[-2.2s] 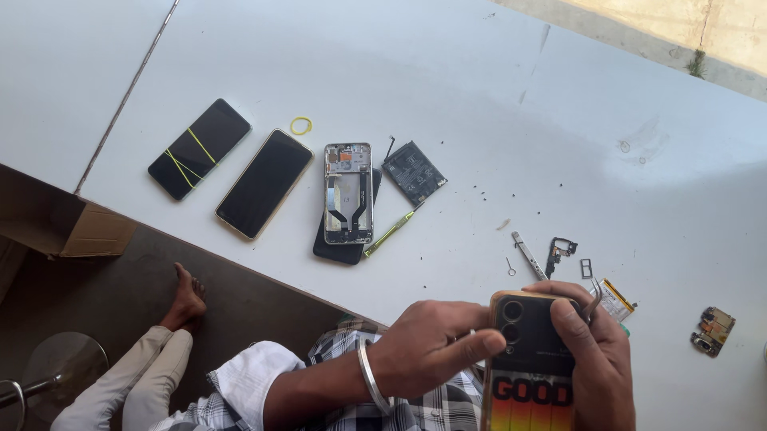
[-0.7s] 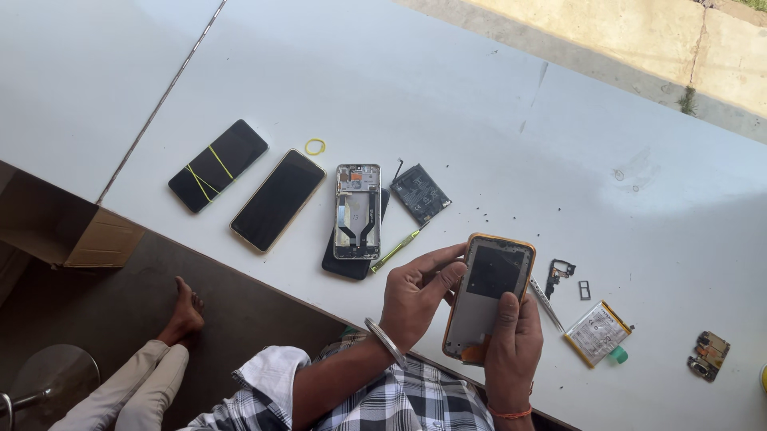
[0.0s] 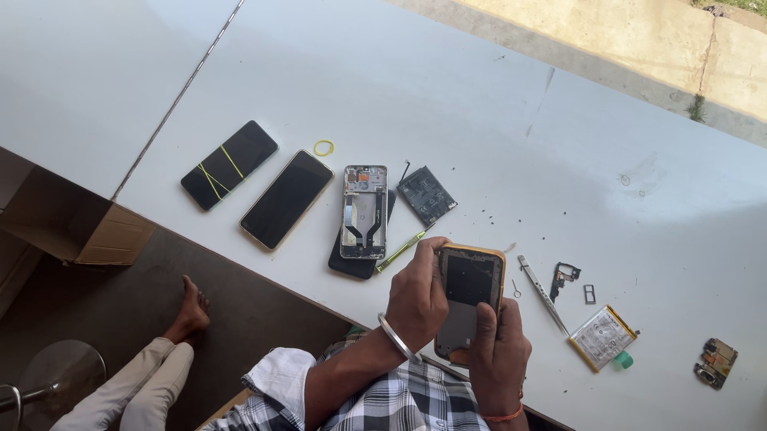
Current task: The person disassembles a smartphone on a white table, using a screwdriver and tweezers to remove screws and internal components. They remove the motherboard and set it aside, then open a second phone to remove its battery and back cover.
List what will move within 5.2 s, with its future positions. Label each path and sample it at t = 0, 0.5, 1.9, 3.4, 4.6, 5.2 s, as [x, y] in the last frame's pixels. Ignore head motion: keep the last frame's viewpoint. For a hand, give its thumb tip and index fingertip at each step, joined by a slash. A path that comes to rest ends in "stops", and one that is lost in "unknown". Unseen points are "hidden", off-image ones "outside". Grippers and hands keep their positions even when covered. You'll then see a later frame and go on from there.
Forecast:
phone case with rainbow GOOD print: [472, 306] [483, 314] [478, 305] [487, 316] [538, 311] [579, 324]
dark blue phone back cover: hidden hidden hidden hidden [527, 303] [560, 310]
curved metal tweezers: hidden hidden [495, 318] [502, 303] [504, 288] [504, 288]
left hand: [438, 261]/[445, 242] [437, 270]/[460, 264] [486, 299]/[459, 255] [489, 319]/[471, 272] [477, 310]/[447, 252] [453, 300]/[431, 241]
right hand: [487, 305]/[482, 310] [499, 311]/[496, 314] [473, 308]/[489, 307] [483, 325]/[480, 289] [549, 315]/[549, 273] [632, 339]/[598, 281]

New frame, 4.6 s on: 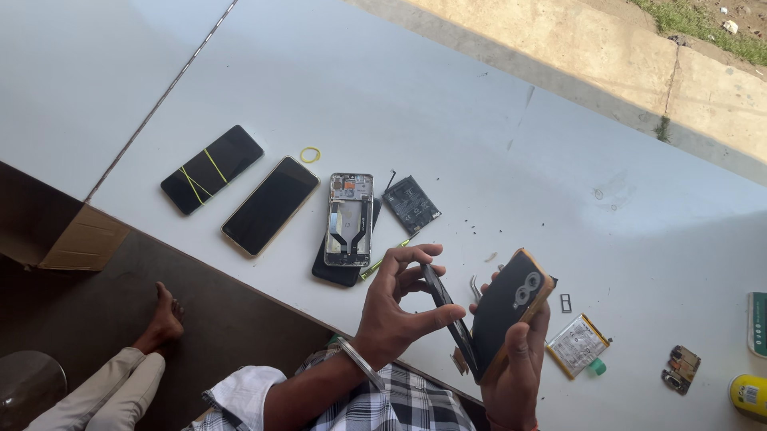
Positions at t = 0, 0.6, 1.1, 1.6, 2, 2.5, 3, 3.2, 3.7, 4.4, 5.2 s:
black phone body with white battery and green tab: [451, 318] [441, 310] [442, 297] [439, 290] stops
phone case with rainbow GOOD print: [518, 318] [557, 331] [558, 349] [558, 358] [530, 363] [649, 421] [641, 410] stops
dark blue phone back cover: [507, 311] [539, 318] [540, 336] [539, 347] [513, 350] [426, 214] [441, 202] stops
left hand: [459, 318]/[431, 260] [436, 308]/[415, 249] [424, 241]/[456, 236] [450, 276]/[435, 227] [487, 395]/[479, 336] [405, 236]/[398, 207] [431, 247]/[423, 227] [448, 292]/[441, 264] [440, 291]/[441, 265] [439, 265]/[437, 259] [445, 272]/[441, 266]
right hand: [528, 323]/[528, 282] [605, 347]/[573, 291] [604, 355]/[570, 306] [581, 361]/[569, 315] [531, 370]/[518, 332] [619, 393]/[691, 418] [445, 326]/[464, 300] [428, 318]/[459, 280] [440, 318]/[461, 297] [439, 317]/[463, 291] [423, 318]/[461, 293]

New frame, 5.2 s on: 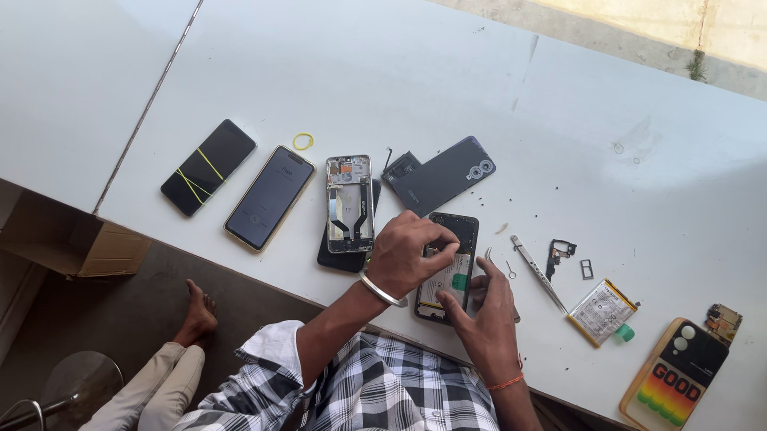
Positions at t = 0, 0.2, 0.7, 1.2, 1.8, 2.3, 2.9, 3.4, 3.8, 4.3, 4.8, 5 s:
black phone body with white battery and green tab: [447, 269] [453, 265] [492, 285] [494, 287] [486, 286] [489, 288] [493, 290] [501, 287] [522, 282] [499, 279] [461, 277] [460, 278]
smartphone in yellowish clear case: [270, 199] [270, 199] [270, 199] [270, 199] [270, 199] [270, 199] [270, 199] [270, 199] [270, 199] [278, 203] [275, 191] [297, 209]
left hand: [456, 248]/[452, 242] [449, 245]/[443, 241] [450, 263]/[442, 261] [450, 265]/[443, 261] [449, 265]/[444, 261] [453, 267]/[446, 261] [454, 266]/[449, 260] [450, 273]/[441, 245] [313, 223]/[244, 198] [309, 231]/[252, 203] [323, 220]/[269, 192] [334, 245]/[320, 194]
right hand: [439, 295]/[476, 267] [463, 288]/[466, 280] [541, 289]/[533, 274] [544, 290]/[536, 275] [532, 297]/[533, 272] [535, 299]/[536, 274] [538, 301]/[538, 276] [542, 297]/[543, 273] [558, 290]/[562, 270] [527, 286]/[537, 269] [484, 294]/[498, 283] [474, 290]/[482, 281]

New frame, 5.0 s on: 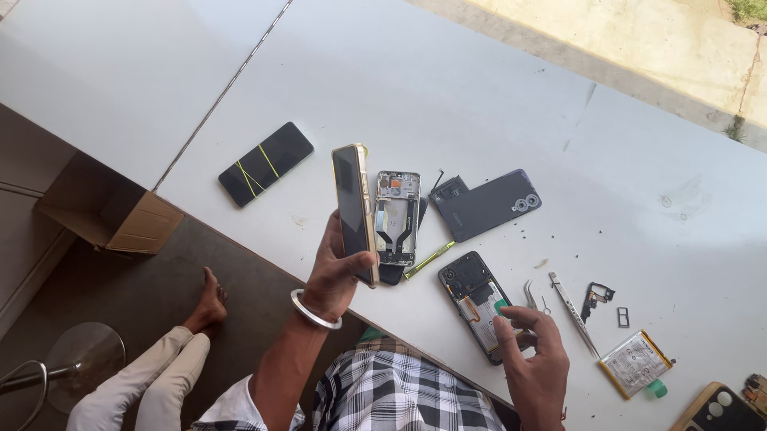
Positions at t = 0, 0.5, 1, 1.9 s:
smartphone in yellowish clear case: [356, 215] [364, 215] [373, 223] [366, 265]
left hand: [375, 255]/[362, 204] [371, 257]/[365, 199] [369, 247]/[370, 204] [300, 225]/[388, 200]
right hand: [500, 321]/[508, 313] [538, 317]/[541, 311] [539, 316]/[543, 308] [548, 315]/[548, 309]

